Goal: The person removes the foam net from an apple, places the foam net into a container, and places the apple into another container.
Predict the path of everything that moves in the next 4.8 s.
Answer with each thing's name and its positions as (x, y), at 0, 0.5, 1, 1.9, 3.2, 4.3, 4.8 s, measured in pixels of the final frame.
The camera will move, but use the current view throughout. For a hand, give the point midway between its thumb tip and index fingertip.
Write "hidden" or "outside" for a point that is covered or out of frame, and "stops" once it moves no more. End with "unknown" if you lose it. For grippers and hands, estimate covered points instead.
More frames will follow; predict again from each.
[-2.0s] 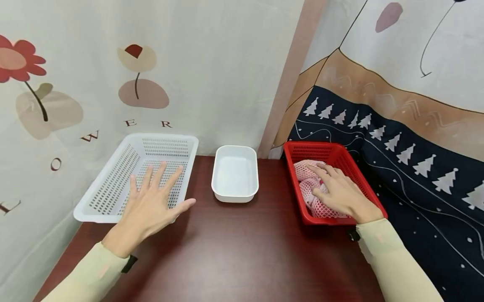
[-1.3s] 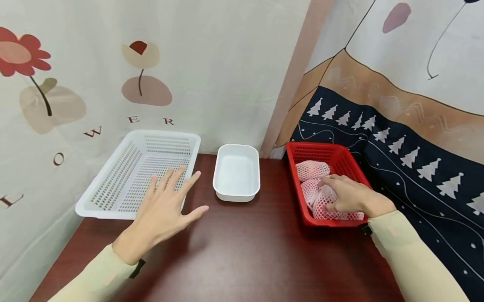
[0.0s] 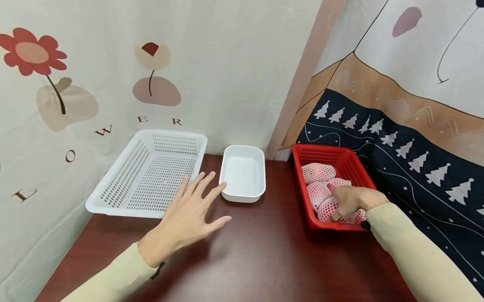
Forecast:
red apple: (333, 211) (333, 211) (333, 210) (334, 203) (329, 178) (296, 179) (285, 181)
white foam net: (333, 211) (333, 211) (333, 210) (334, 204) (327, 178) (294, 179) (285, 181)
left hand: (220, 201) (225, 202) (229, 203) (237, 203) (254, 194) (262, 197) (260, 193)
right hand: (325, 207) (325, 212) (323, 213) (325, 202) (316, 175) (285, 175) (275, 174)

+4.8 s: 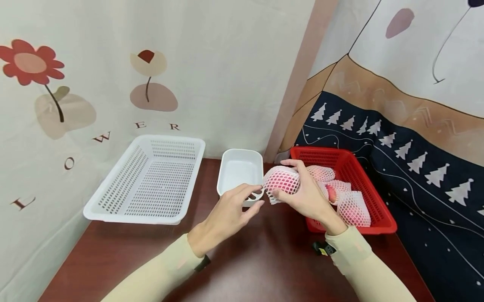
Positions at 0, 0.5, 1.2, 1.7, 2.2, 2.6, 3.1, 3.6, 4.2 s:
red apple: (282, 184) (272, 186) (260, 192) (253, 194) (241, 193) (236, 192) (231, 194) (225, 191) (219, 192)
white foam net: (281, 184) (272, 186) (260, 193) (256, 195) (251, 193) (248, 191) (244, 192) (247, 185) (245, 171)
left hand: (256, 196) (249, 192) (241, 197) (241, 199) (235, 197) (231, 195) (228, 195) (225, 192) (217, 191)
right hand: (272, 177) (261, 182) (249, 189) (246, 191) (247, 194) (249, 189) (250, 191) (254, 183) (254, 165)

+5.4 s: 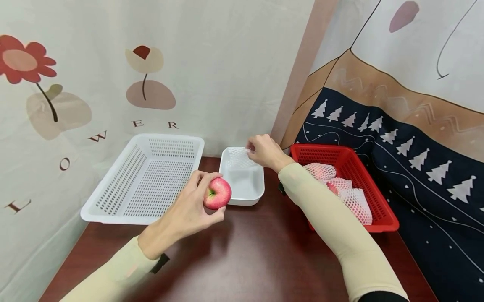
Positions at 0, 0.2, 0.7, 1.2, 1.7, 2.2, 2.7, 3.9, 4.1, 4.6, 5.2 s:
red apple: (217, 193) (216, 194) (214, 195) (213, 194) (212, 193) (209, 188) (199, 179) (178, 155) (176, 152) (175, 147) (177, 147)
white foam net: (239, 159) (238, 159) (237, 162) (239, 173) stops
left hand: (215, 194) (214, 194) (213, 195) (211, 194) (211, 194) (208, 187) (197, 176) (173, 154) (170, 151) (168, 148) (171, 147)
right hand: (242, 152) (240, 151) (239, 155) (237, 166) (237, 169) (236, 168) (234, 174) (241, 190) (245, 191) (255, 191) (271, 191)

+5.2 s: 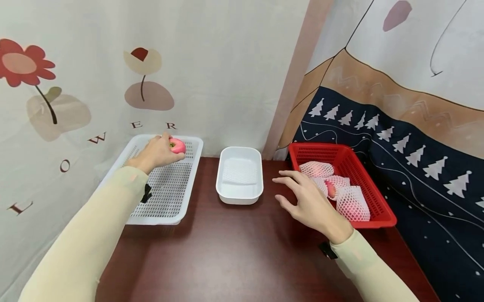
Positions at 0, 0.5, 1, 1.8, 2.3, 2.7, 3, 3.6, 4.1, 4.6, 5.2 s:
red apple: (176, 148) (182, 152) (185, 155) (185, 159) stops
left hand: (170, 148) (172, 151) (177, 156) (176, 158) (174, 154) (175, 164) (178, 169) (189, 190) (202, 206) (217, 215) (226, 220)
right hand: (269, 189) (281, 190) (292, 189) (300, 187) (304, 185) (310, 182) (311, 181) (314, 183) (310, 188) (302, 191) (302, 191)

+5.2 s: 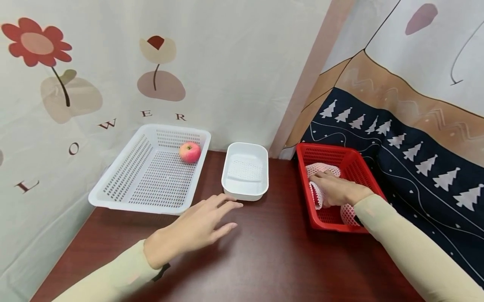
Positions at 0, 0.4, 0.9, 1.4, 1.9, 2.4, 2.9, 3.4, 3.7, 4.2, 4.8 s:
red apple: (321, 193) (321, 193) (321, 193) (322, 192) (325, 187) (326, 182) (313, 186) (297, 187) (290, 188) (277, 188) (269, 196)
white foam net: (318, 194) (319, 194) (319, 193) (321, 192) (325, 187) (324, 182) (311, 186) (296, 187) (288, 188) (276, 187) (268, 194)
left hand: (232, 216) (238, 217) (243, 211) (246, 207) (247, 204) (252, 199) (258, 196) (271, 195) (273, 193) (264, 193) (253, 202)
right hand: (308, 192) (310, 192) (311, 192) (313, 190) (318, 187) (317, 182) (303, 187) (288, 187) (280, 187) (269, 189) (261, 195)

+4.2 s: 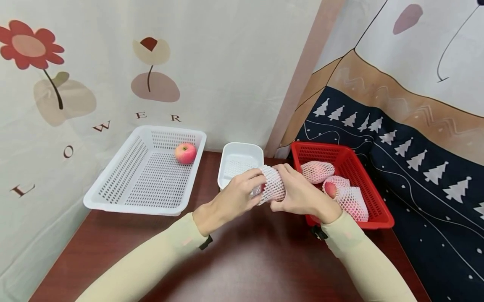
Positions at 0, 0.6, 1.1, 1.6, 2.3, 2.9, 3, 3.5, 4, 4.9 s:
red apple: (271, 185) (264, 194) (256, 198) (251, 196) (237, 195) (234, 193) (233, 192) (231, 189) (226, 188) (214, 183)
white foam net: (271, 185) (262, 192) (255, 198) (253, 195) (246, 195) (244, 192) (245, 192) (247, 187) (249, 184) (246, 173)
left hand: (259, 191) (248, 200) (241, 204) (238, 203) (232, 197) (230, 194) (229, 192) (229, 190) (225, 188) (213, 183)
right hand: (264, 187) (257, 193) (247, 195) (247, 197) (246, 194) (249, 193) (250, 192) (255, 187) (258, 181) (257, 167)

